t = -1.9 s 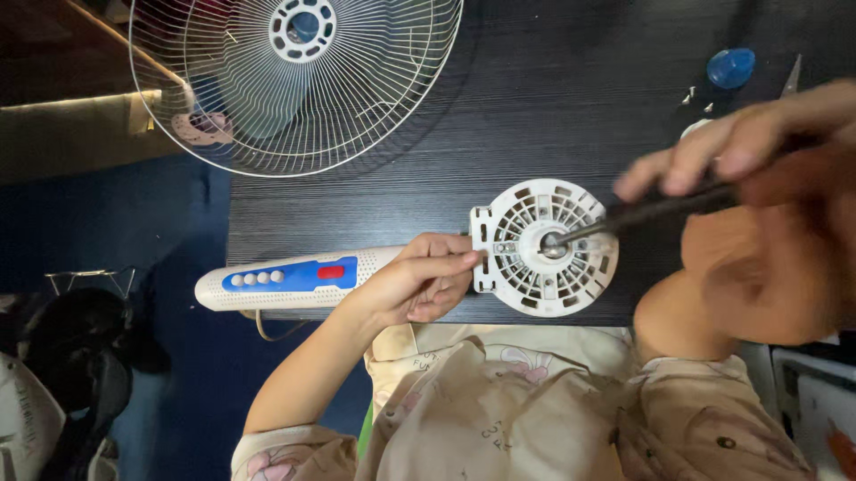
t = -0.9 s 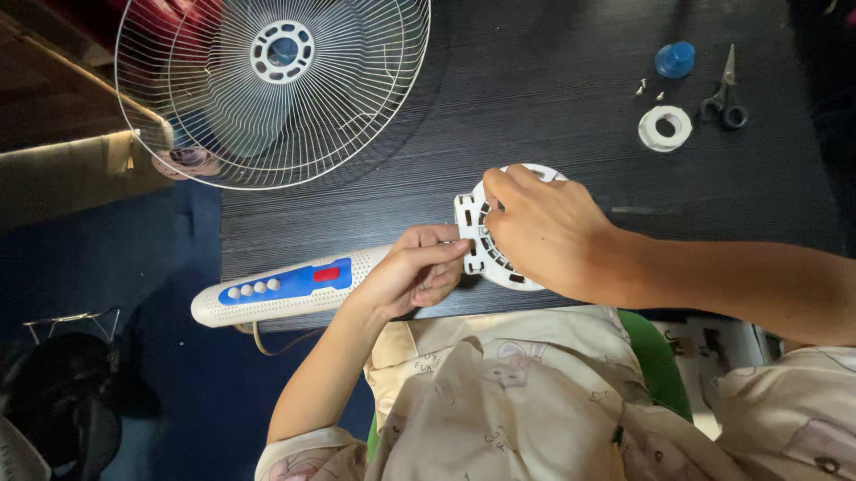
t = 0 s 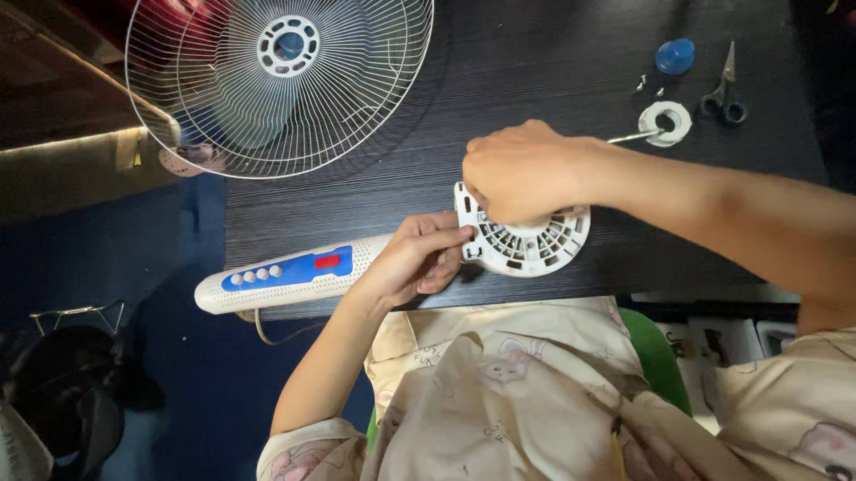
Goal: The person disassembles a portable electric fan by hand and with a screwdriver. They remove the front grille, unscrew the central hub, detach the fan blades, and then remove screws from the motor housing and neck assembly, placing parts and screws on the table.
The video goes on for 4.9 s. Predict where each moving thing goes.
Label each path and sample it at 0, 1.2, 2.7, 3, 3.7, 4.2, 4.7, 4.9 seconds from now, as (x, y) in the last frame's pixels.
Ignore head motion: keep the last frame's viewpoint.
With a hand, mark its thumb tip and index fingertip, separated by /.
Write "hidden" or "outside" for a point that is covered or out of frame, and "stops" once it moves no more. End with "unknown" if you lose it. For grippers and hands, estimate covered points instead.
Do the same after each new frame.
black-handled screwdriver: (618, 139) hidden hidden hidden hidden (537, 251) (495, 261) (502, 275)
white fan motor housing: (527, 224) (528, 220) (541, 224) (531, 208) (502, 174) (520, 180) (527, 181) (531, 184)
white fan column with blue control panel: (308, 273) (310, 271) (326, 277) (320, 275) (374, 314) (423, 364) (443, 373) (443, 383)
left hand: (466, 228)/(456, 246) (460, 233)/(464, 243) (423, 279)/(397, 234) (416, 277)/(394, 232) (444, 269)/(416, 256) (488, 289)/(441, 289) (507, 296)/(462, 297) (506, 300)/(468, 291)
right hand: (500, 207)/(498, 205) (527, 159)/(530, 150) (543, 292)/(570, 216) (536, 272)/(559, 199) (481, 112)/(485, 94) (569, 233)/(559, 262) (495, 225)/(506, 261) (466, 273)/(461, 281)

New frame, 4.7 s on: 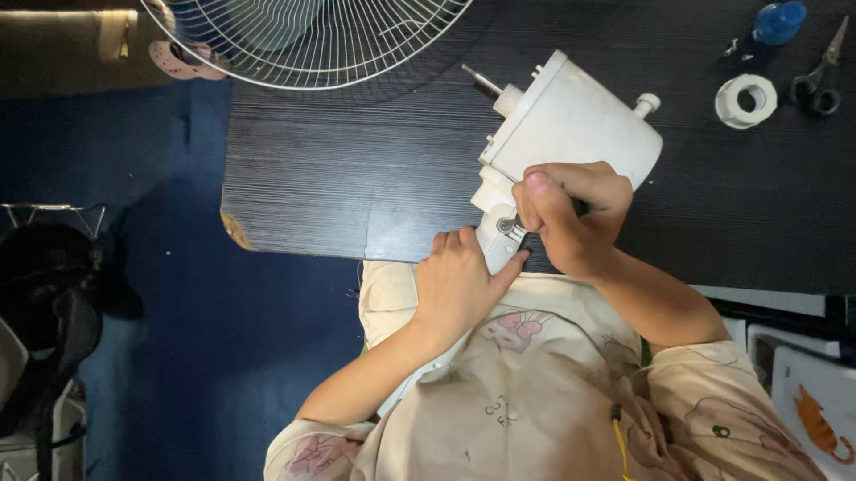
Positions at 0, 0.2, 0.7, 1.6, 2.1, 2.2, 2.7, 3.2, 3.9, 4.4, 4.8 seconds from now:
black-handled screwdriver: (528, 220) (533, 238) (507, 207) (478, 228) (473, 223) (482, 223) (537, 221) (557, 265) (545, 285) (526, 216) (526, 195)
white fan motor housing: (570, 131) (575, 135) (578, 136) (574, 133) (569, 127) (568, 128) (564, 118) (527, 116) (575, 141) (575, 79) (568, 60)
white fan column with blue control panel: (441, 327) (440, 339) (447, 326) (450, 324) (445, 316) (443, 314) (445, 307) (431, 333) (435, 335) (401, 242) (395, 203)
left hand: (523, 257)/(472, 251) (521, 262)/(480, 246) (506, 240)/(508, 210) (499, 241)/(493, 216) (476, 243)/(462, 205) (478, 246)/(468, 215) (501, 239)/(484, 226) (495, 264)/(456, 235) (514, 275)/(475, 212) (486, 202)/(466, 149) (474, 168)/(466, 126)
right hand: (537, 179)/(540, 222) (492, 230)/(483, 238) (464, 227)/(482, 204) (471, 248)/(471, 208) (492, 241)/(471, 227) (513, 241)/(480, 248) (550, 237)/(530, 233) (588, 292)/(602, 277) (554, 303)/(535, 285) (537, 233)/(520, 215) (527, 208)/(527, 181)

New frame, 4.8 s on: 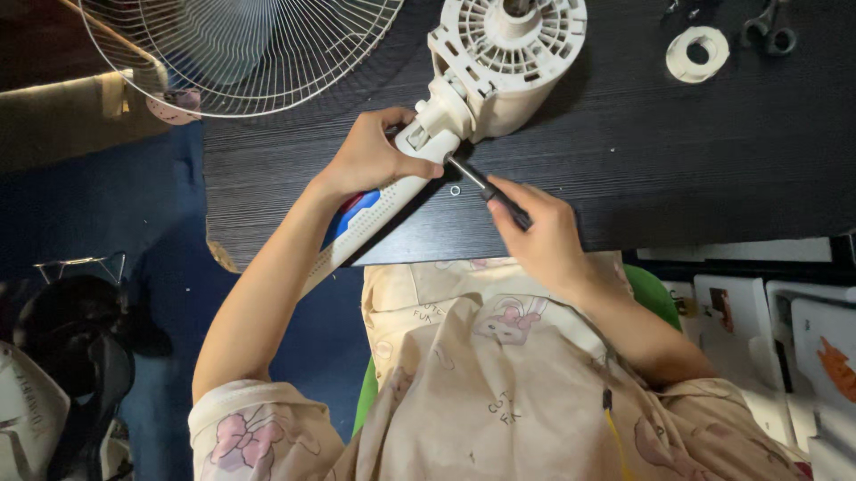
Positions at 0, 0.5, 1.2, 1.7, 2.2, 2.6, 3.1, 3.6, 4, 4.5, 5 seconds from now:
black-handled screwdriver: (491, 191) (491, 192) (492, 198) (483, 199) (484, 199) (488, 213) (486, 212) (495, 195) (488, 208) stops
white fan column with blue control panel: (368, 216) (364, 216) (362, 217) (361, 218) (360, 220) (361, 220) (361, 220) (359, 222) (343, 230) stops
left hand: (436, 172)/(427, 133) (434, 173)/(430, 134) (437, 172)/(431, 138) (432, 170)/(431, 144) (433, 173)/(432, 143) (433, 173)/(432, 146) (434, 172)/(432, 144) (436, 173)/(429, 140) (437, 179)/(402, 162) (474, 183)/(481, 192) (466, 190)/(474, 188)
right hand: (493, 203)/(490, 177) (503, 215)/(487, 190) (490, 214)/(493, 188) (479, 213)/(478, 186) (477, 206)/(474, 184) (490, 203)/(464, 192) (492, 216)/(482, 207) (494, 210)/(492, 187) (492, 221)/(484, 203) (518, 226)/(495, 210) (510, 255)/(519, 226)

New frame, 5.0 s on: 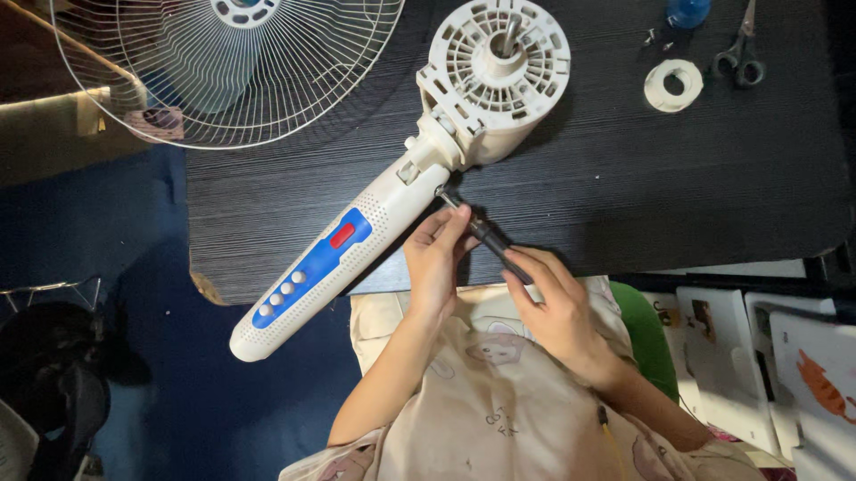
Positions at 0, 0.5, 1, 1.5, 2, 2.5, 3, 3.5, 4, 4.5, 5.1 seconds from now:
left hand: (459, 212)/(466, 210) (462, 217)/(470, 211) (466, 220)/(476, 218) (463, 223)/(477, 217) (465, 220)/(476, 220) (472, 221)/(479, 223) (472, 225)/(486, 218) (480, 231)/(494, 223) (498, 239)/(504, 230) (492, 241)/(501, 236) (500, 248)/(501, 222)
right hand: (505, 277)/(513, 249) (501, 282)/(505, 249) (507, 289)/(521, 262) (518, 291)/(523, 259) (514, 293)/(523, 262) (516, 286)/(526, 264) (524, 286)/(528, 255) (533, 280)/(532, 256) (530, 283)/(535, 260) (524, 285)/(528, 263) (516, 287)/(527, 261)

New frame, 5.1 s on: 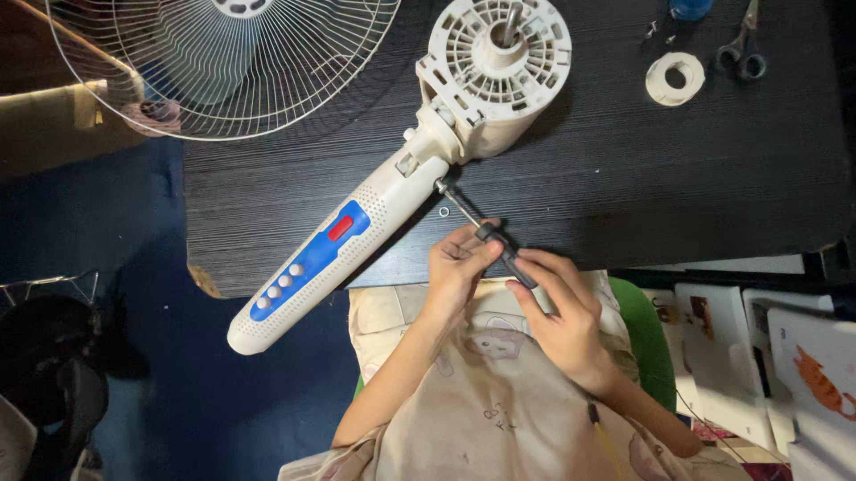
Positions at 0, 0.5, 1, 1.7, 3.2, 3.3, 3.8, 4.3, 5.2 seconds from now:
black-handled screwdriver: (495, 239) (468, 251) (443, 281) (382, 154) (395, 156) (383, 173) (326, 261) (325, 260) (441, 268)
white fan column with blue control panel: (334, 249) (334, 249) (334, 249) (352, 247) (358, 245) (359, 245) (360, 251) (359, 251) (345, 256)
metal pivot bolt: (441, 186) (441, 186) (439, 195) (441, 190) (482, 196) (473, 199) (456, 198) (452, 194) hidden
left hand: (498, 247)/(499, 220) (471, 252)/(481, 234) (488, 278)/(486, 275) (417, 210)/(406, 154) (426, 207)/(421, 159) (426, 206)/(420, 159) (431, 211)/(417, 160) (429, 211)/(414, 159) (460, 237)/(445, 220)
right hand: (514, 285)/(525, 259) (516, 273)/(511, 237) (445, 193)/(437, 212) (434, 198)/(439, 207) (476, 206)/(479, 197) (472, 209)/(475, 198) (458, 209)/(460, 206) (454, 199)/(470, 216) (468, 200)/(457, 190)

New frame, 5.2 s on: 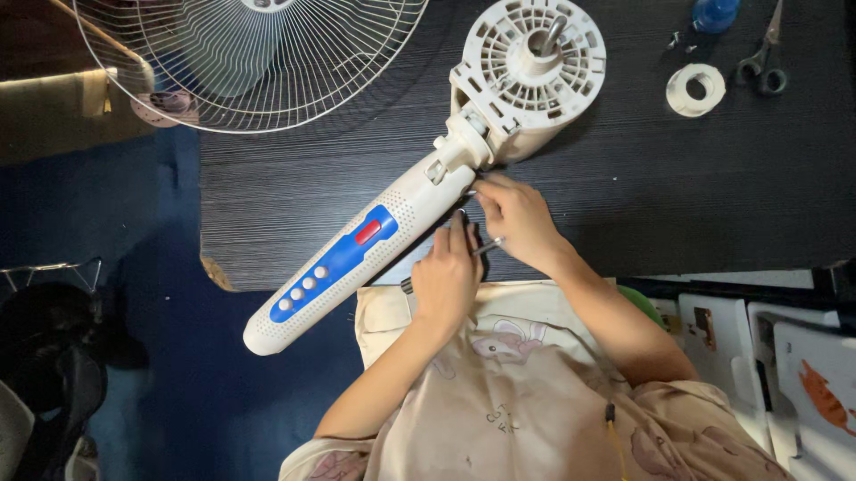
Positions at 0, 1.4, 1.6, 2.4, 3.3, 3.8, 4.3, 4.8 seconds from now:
black-handled screwdriver: (452, 265) (466, 272) (478, 270) (678, 40) (575, 224) (544, 230) (516, 236) (491, 241)
white fan motor housing: (530, 80) (530, 80) (530, 80) (530, 80) (530, 80) (531, 71) (537, 54) (524, 53)
white fan column with blue control panel: (357, 253) (357, 253) (357, 253) (357, 253) (357, 253) (359, 252) (383, 273) (404, 293)
metal pivot bolt: hidden (561, 182) (581, 168) hidden (714, 37) stops
left hand: (473, 234)/(458, 216) (487, 241)/(475, 236) (497, 241)/(487, 234) (684, 47)/(675, 54) (593, 241)/(582, 210) (427, 240)/(385, 171) (415, 289)/(384, 226) (433, 287)/(402, 229)
right hand: (482, 197)/(471, 186) (568, 179)/(549, 182) (586, 170)/(574, 171) (708, 47)/(714, 48) (610, 189)/(581, 168) (500, 174)/(515, 127) (494, 137)/(507, 85) (462, 184)/(454, 176)

